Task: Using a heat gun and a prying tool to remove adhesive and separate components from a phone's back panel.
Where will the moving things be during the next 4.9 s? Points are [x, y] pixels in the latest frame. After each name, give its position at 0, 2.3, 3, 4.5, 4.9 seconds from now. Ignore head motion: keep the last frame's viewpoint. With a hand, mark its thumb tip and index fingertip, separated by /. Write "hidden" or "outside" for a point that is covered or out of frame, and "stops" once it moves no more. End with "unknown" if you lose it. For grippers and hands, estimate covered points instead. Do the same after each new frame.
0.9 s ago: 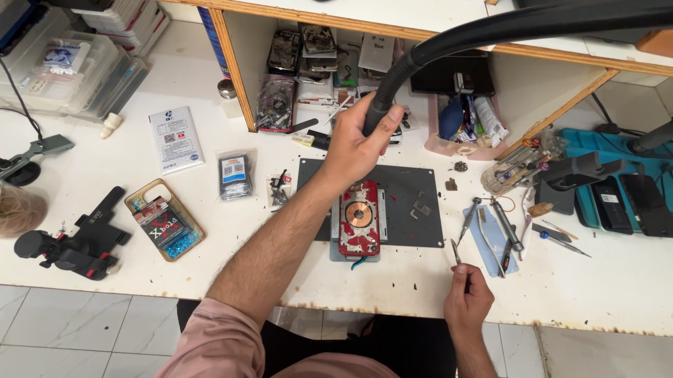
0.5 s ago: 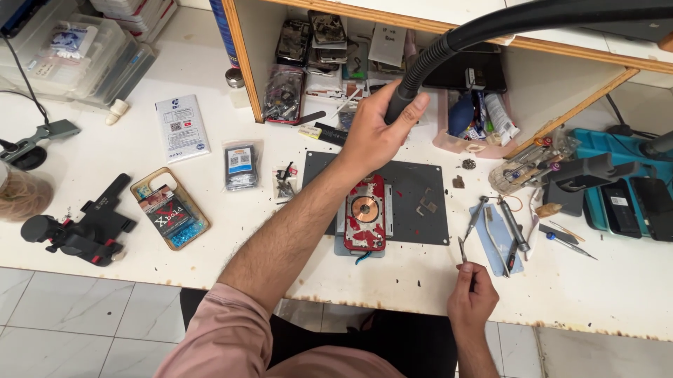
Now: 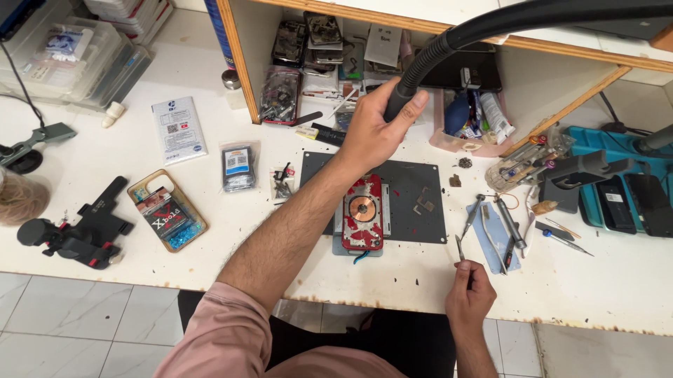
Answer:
black heat gun with hose: [397, 100] [659, 149] [574, 163] stops
thin metal prying blade: [462, 258] hidden hidden [375, 197] [374, 196]
left hand: [423, 97]/[411, 113] [311, 207]/[309, 207] [318, 207]/[318, 198] [339, 204]/[336, 199] [340, 206]/[337, 201]
right hand: [466, 263]/[457, 266] outside unknown

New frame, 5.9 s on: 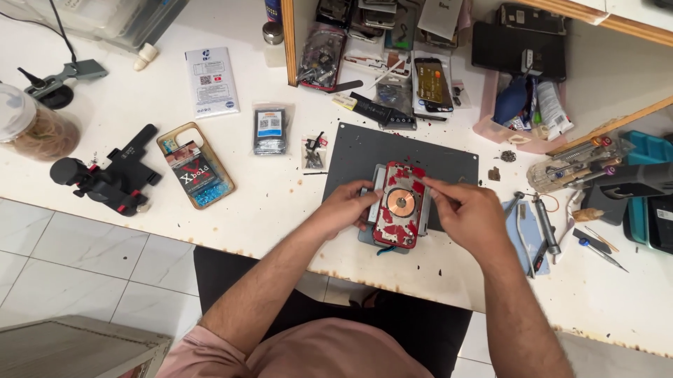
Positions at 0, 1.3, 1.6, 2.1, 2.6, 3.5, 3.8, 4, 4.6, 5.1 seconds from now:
left hand: [378, 196]/[373, 191] [375, 191]/[374, 188] [373, 190]/[373, 186] [373, 190]/[370, 183] [376, 190]/[370, 182] [377, 186]/[370, 172] stops
right hand: [437, 193]/[426, 180] [430, 196]/[413, 184] [427, 196]/[418, 184] [431, 198]/[416, 186] [432, 200]/[413, 184] [428, 196]/[417, 184] [430, 200]/[416, 187] [430, 198]/[416, 184] [432, 202]/[414, 186] [428, 192]/[418, 182]

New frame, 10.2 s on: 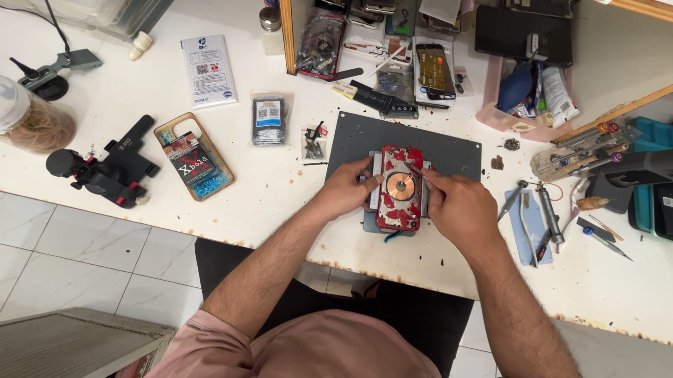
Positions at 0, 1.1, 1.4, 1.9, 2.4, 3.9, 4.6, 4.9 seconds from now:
thin metal prying blade: [422, 173] [423, 170] [427, 165] [435, 166] [424, 173] [423, 173] [417, 172] [415, 172]
left hand: [380, 176]/[371, 161] [382, 178]/[376, 160] [382, 176]/[376, 159] [380, 175]/[372, 161] [376, 174]/[373, 170] [378, 174]/[377, 175] [382, 172]/[384, 177] [382, 173]/[385, 182]
right hand: [435, 184]/[427, 172] [441, 188]/[423, 173] [448, 173]/[427, 165] [447, 172]/[439, 162] [430, 180]/[426, 168] [427, 176]/[431, 176] stops

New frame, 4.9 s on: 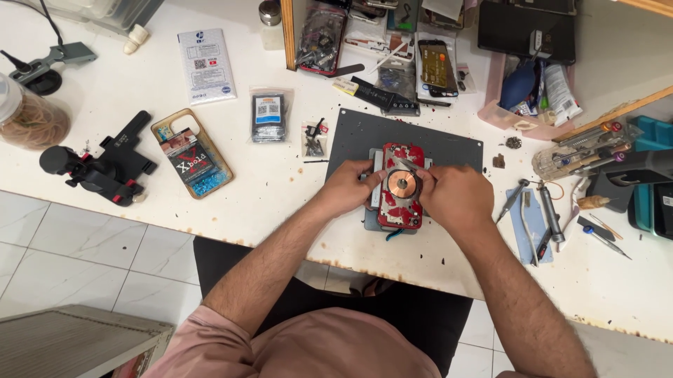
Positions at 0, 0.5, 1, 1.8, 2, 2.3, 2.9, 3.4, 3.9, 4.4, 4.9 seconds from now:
black heat gun with hose: [657, 165] [657, 165] [657, 165] [657, 165] [657, 165] [657, 165] [657, 165] [657, 165] [657, 165] [657, 165] [580, 129]
thin metal prying blade: [417, 170] [416, 170] [419, 169] [416, 169] [414, 169] [414, 170] [413, 170] [510, 197] [509, 228] stops
left hand: [384, 171]/[386, 180] [384, 174]/[386, 183] [383, 172]/[385, 182] [384, 172]/[384, 184] [384, 172]/[384, 184] [384, 172]/[386, 183] [383, 172]/[385, 182] [361, 173]/[351, 156] [293, 205]/[293, 199] [293, 204]/[285, 191] [289, 205]/[288, 198]
right hand: [425, 172]/[428, 176] [420, 175]/[429, 181] [420, 173]/[427, 175] [432, 180]/[423, 170] [429, 184]/[418, 170] [430, 183]/[416, 169] [426, 186]/[414, 172] [506, 209]/[508, 201] [544, 219]/[540, 213] unknown

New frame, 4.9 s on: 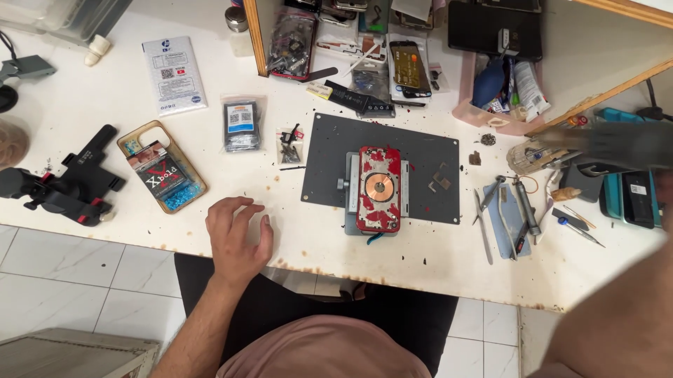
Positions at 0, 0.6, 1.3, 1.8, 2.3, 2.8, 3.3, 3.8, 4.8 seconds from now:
black heat gun with hose: [538, 127] [468, 97] [443, 90] [439, 93] [437, 96] [435, 97] stops

